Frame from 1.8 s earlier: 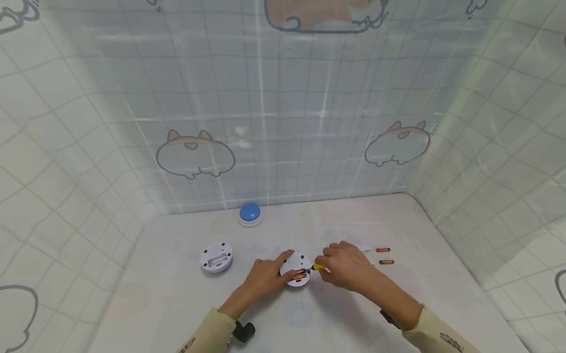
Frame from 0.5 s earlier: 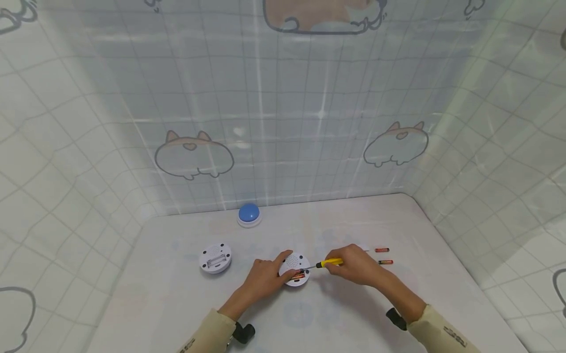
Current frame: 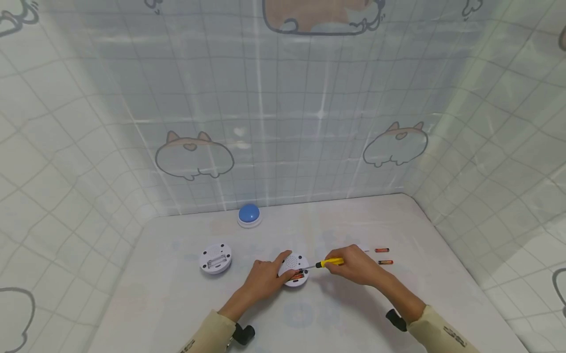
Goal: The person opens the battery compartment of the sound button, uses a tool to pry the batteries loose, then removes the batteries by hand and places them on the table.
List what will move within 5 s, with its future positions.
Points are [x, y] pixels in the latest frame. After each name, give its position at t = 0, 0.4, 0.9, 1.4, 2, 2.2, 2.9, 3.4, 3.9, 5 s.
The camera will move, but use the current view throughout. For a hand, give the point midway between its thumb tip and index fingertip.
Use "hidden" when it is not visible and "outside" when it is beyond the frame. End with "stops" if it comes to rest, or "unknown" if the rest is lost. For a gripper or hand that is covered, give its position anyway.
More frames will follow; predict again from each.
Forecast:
yellow-handled screwdriver: [327, 263] [327, 262] [329, 265] [326, 267] [324, 267] [323, 269] [328, 268] [329, 269] [329, 269] [338, 278]
right hand: [318, 269] [319, 267] [320, 272] [317, 273] [315, 275] [315, 275] [317, 274] [317, 275] [318, 274] [333, 284]

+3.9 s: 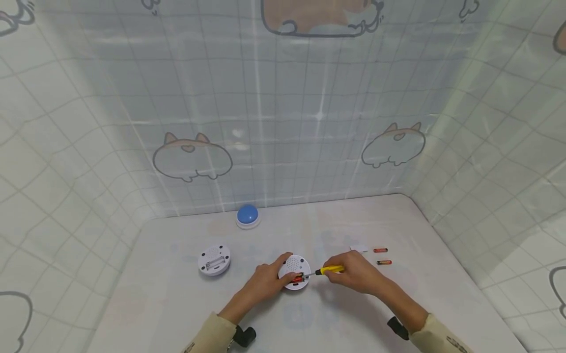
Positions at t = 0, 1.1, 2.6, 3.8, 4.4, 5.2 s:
yellow-handled screwdriver: [328, 270] [337, 279] [345, 281] hidden hidden hidden
right hand: [317, 275] [332, 285] [338, 289] [297, 281] stops

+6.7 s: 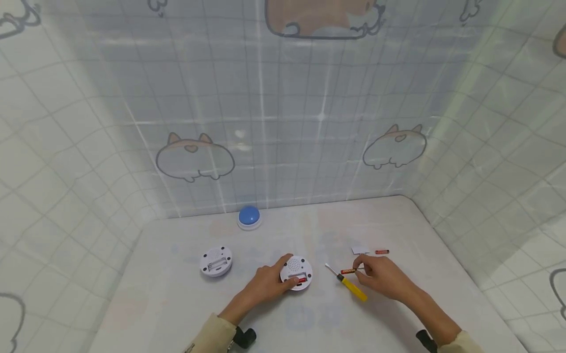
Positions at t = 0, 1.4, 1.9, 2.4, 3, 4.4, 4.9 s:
red-orange battery: [348, 271] [390, 277] [391, 278] [391, 279] hidden [390, 279] [390, 279]
right hand: [349, 276] [392, 282] [392, 283] [391, 282] [358, 277] [297, 285] [296, 286]

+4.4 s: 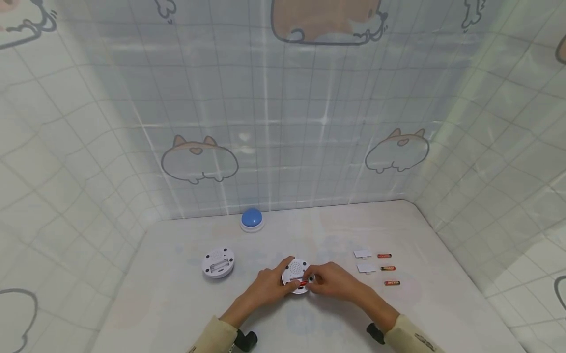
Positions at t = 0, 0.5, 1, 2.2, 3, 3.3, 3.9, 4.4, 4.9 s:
round white sound button with open compartment: [298, 277] [298, 277] [298, 277] [278, 284] [238, 304] [232, 306] stops
red battery: [302, 283] [305, 284] [319, 281] [386, 291] [395, 299] stops
left hand: [289, 274] [289, 274] [290, 274] [269, 281] [229, 301] [223, 303] [211, 290] [219, 255] [227, 237]
right hand: [298, 287] [298, 288] [316, 284] [386, 296] [397, 303] [397, 303] [388, 290] [336, 261] [296, 242]

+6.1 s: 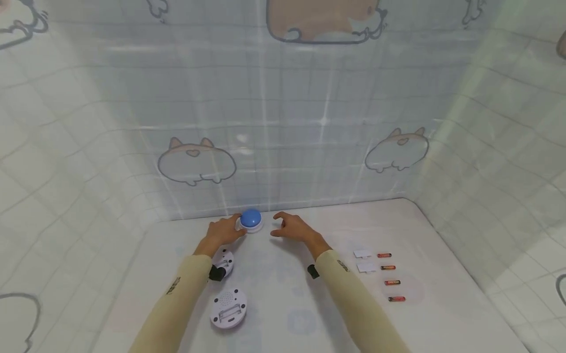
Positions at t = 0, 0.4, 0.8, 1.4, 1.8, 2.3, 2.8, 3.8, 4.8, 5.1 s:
blue-topped white sound button: [251, 220] [251, 221] [251, 222] [254, 223] [265, 226] [280, 234] [295, 246] [302, 251] [303, 269] [305, 278]
left hand: [234, 224] [235, 225] [234, 226] [238, 227] [247, 229] [263, 238] [278, 250] [283, 254] [282, 263] [281, 274]
right hand: [264, 228] [254, 229] [251, 228] [253, 227] [263, 230] [280, 237] [296, 250] [304, 257] [301, 260] [297, 265]

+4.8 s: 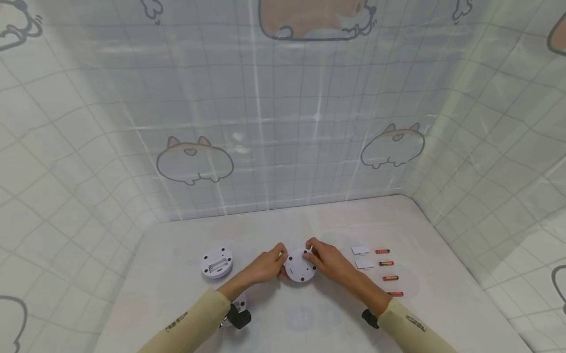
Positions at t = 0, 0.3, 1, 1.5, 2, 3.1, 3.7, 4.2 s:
left hand: [279, 260] [278, 271] [288, 275] stops
right hand: [297, 256] [293, 261] [288, 261] [290, 273] [291, 282] stops

